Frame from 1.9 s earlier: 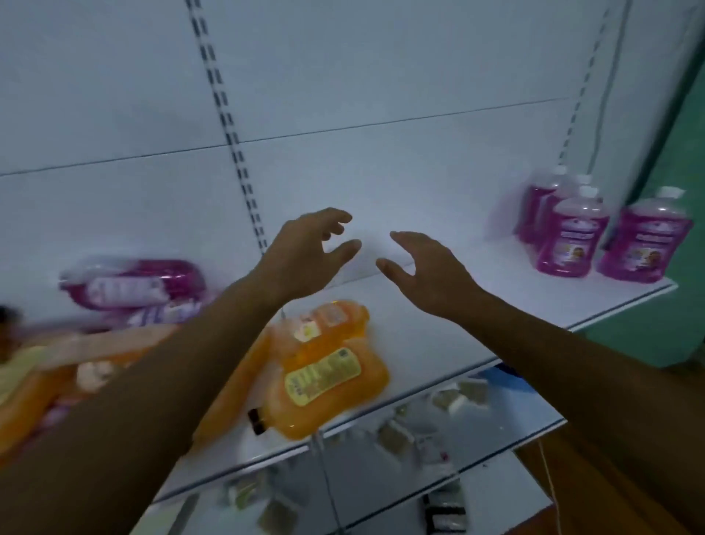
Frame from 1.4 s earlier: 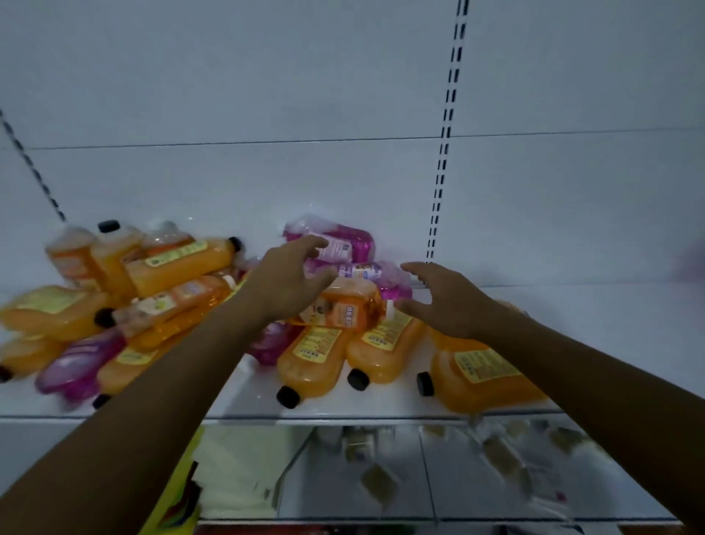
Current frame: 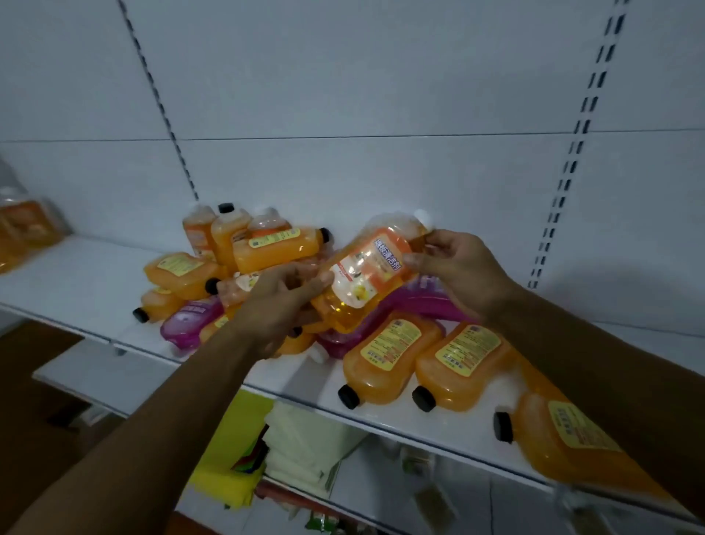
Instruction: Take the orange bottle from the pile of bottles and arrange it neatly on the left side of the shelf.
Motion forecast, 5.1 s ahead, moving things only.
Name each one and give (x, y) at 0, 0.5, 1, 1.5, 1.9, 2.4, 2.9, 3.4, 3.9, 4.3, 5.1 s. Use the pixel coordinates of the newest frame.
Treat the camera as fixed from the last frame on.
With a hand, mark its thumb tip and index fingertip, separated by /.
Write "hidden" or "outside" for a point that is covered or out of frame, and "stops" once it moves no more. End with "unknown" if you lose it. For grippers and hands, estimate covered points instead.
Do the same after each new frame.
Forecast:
clear orange bottle with white cap: (369, 274) (162, 316) outside outside outside (16, 258) (7, 268) stops
clear orange bottle with white cap: (202, 234) (202, 234) (202, 234) (202, 234) (202, 234) (202, 234) (202, 234) (202, 234) (202, 234) (203, 235) (89, 234)
left hand: (332, 277)/(330, 277) (138, 354)/(134, 323) outside outside outside outside (67, 264)/(72, 256) (152, 260)/(161, 247) (167, 248)/(173, 237) (201, 256)/(209, 244) (82, 248)/(86, 237)
right hand: (403, 260)/(401, 244) (164, 273)/(172, 246) outside outside outside outside (35, 233)/(61, 212) (156, 233)/(181, 213) (177, 233)/(194, 206) (190, 232)/(196, 195) (75, 224)/(69, 196)

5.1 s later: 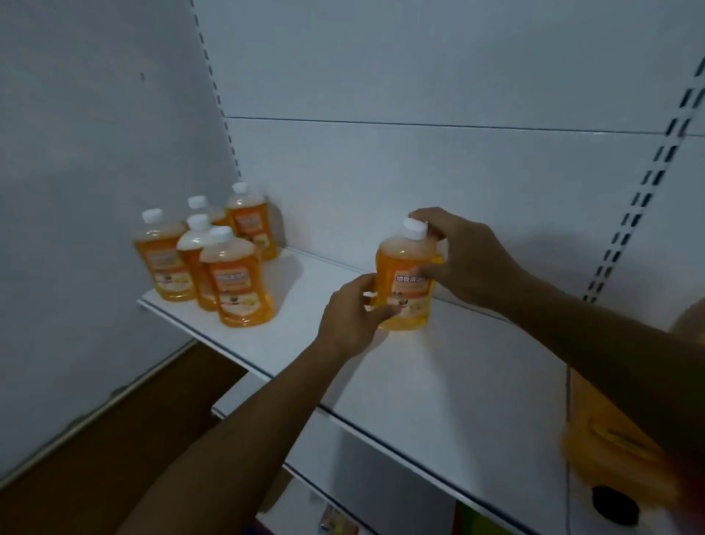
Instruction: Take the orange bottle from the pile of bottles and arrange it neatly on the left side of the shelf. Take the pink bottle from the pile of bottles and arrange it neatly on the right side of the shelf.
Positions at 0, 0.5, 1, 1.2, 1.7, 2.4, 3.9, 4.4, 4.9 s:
clear orange bottle with white cap: (405, 278) (317, 265) (291, 244) (291, 246) stops
orange bottle with black cap: (692, 424) (692, 424) (692, 424) (692, 424) (692, 424) (692, 424) (585, 311) (498, 280) (502, 279)
left hand: (399, 301)/(385, 277) (314, 281)/(308, 263) (302, 268)/(284, 240) (302, 265)/(282, 241) (367, 297)/(343, 271) (615, 407)/(569, 349) (557, 332)/(512, 309) (489, 312)/(483, 298) (477, 313)/(461, 296)
right hand: (415, 268)/(410, 218) (314, 251)/(312, 214) (291, 234)/(284, 201) (291, 235)/(284, 199) (351, 254)/(357, 216) (658, 377)/(652, 320) (622, 312)/(653, 247) (501, 265)/(520, 233) (534, 273)/(547, 240)

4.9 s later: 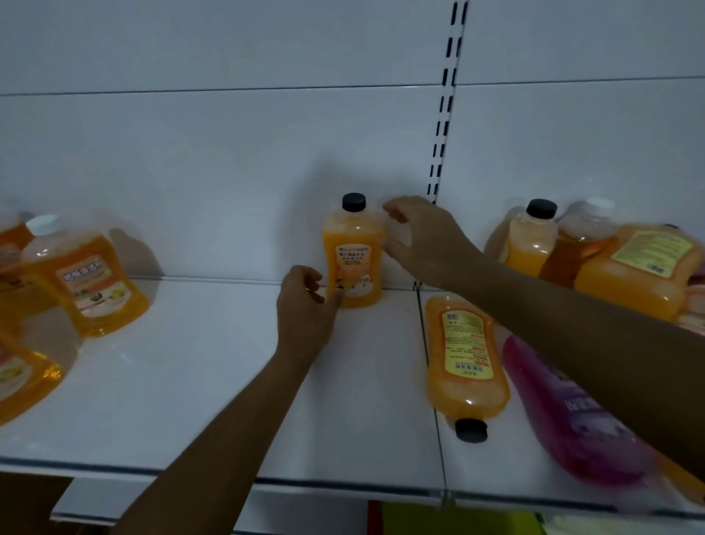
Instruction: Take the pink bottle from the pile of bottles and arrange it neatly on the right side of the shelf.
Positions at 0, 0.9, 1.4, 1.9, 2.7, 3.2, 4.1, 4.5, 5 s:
orange bottle with black cap: (465, 359) (465, 359) (460, 358) (409, 299) (412, 260) (424, 263) stops
orange bottle with black cap: (529, 240) (529, 240) (529, 240) (529, 240) (529, 240) (529, 240) (515, 272) (409, 297) (370, 292)
left hand: (341, 291)/(321, 278) (410, 332)/(415, 301) (440, 292)/(446, 296) (361, 312)/(381, 305) (403, 295)/(391, 279) (410, 304)/(397, 307) (521, 307)/(502, 297) (399, 337)/(391, 302) (358, 326)/(345, 300)
right hand: (378, 239)/(382, 203) (491, 429)/(435, 351) (496, 416)/(425, 386) (437, 312)/(405, 257) (419, 242)/(410, 187) (438, 236)/(439, 182) (531, 257)/(516, 188) (411, 291)/(403, 227) (363, 274)/(370, 217)

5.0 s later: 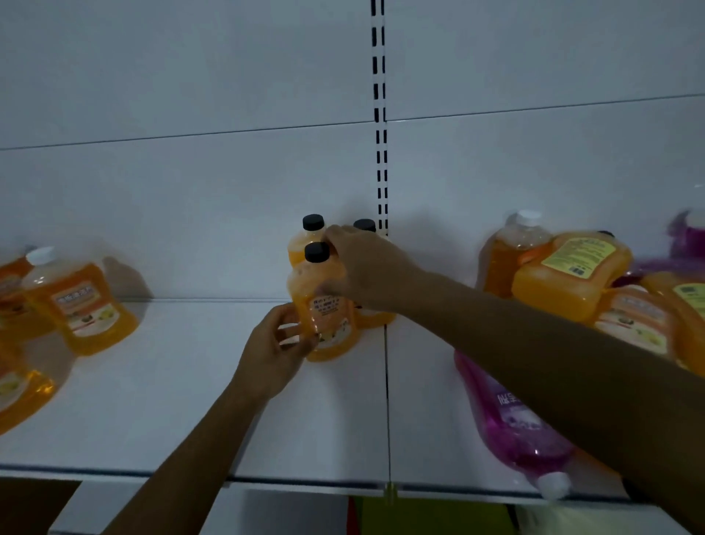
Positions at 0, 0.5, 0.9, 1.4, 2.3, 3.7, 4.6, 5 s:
clear orange bottle with white cap: (515, 254) (515, 254) (515, 254) (515, 254) (514, 256) (131, 397) (20, 358) (34, 346)
left hand: (319, 335)/(308, 312) (418, 363)/(411, 343) (498, 358)/(476, 329) (548, 326)/(512, 277) (511, 272)/(505, 262) (137, 441)/(100, 408) (19, 396)/(11, 378) (32, 380)/(21, 366)
right hand: (312, 287)/(321, 236) (433, 302)/(429, 270) (524, 367)/(510, 326) (615, 277)/(616, 257) (514, 228)/(520, 213) (80, 402)/(79, 335) outside outside

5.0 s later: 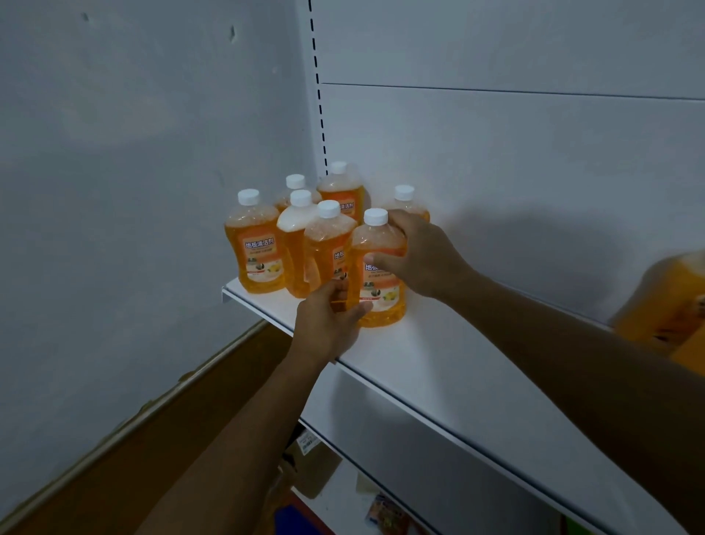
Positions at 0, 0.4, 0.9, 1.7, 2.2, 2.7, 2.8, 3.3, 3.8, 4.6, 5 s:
left hand: (367, 298)/(354, 281) (371, 306)/(351, 314) (608, 412)/(566, 391) outside outside outside outside outside outside/(632, 387) outside outside
right hand: (362, 255)/(375, 214) (391, 268)/(405, 223) (676, 381)/(656, 316) outside outside outside outside outside outside outside outside

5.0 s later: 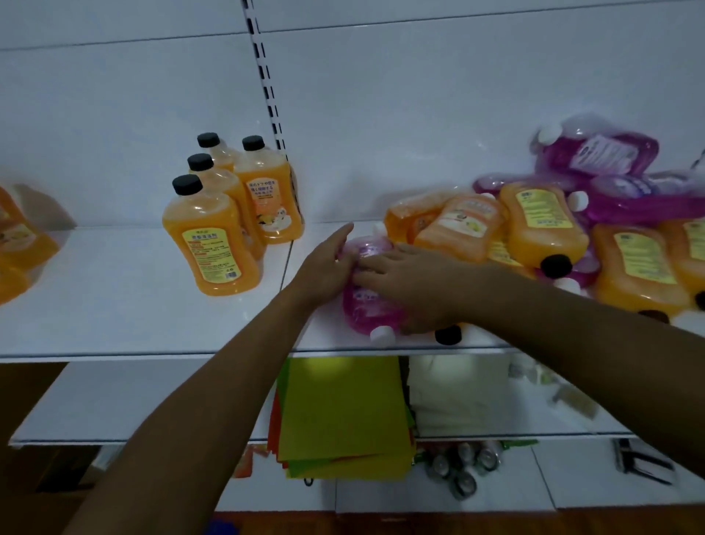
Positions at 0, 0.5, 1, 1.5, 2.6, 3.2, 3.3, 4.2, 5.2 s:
pink bottle with white cap: (371, 292) (343, 289) (532, 312) outside outside outside outside outside outside
left hand: (357, 243)/(351, 221) (313, 249)/(333, 249) (493, 360)/(490, 323) outside outside outside outside outside outside
right hand: (389, 326)/(348, 271) (351, 316)/(339, 254) (561, 300)/(552, 250) outside outside outside outside outside outside

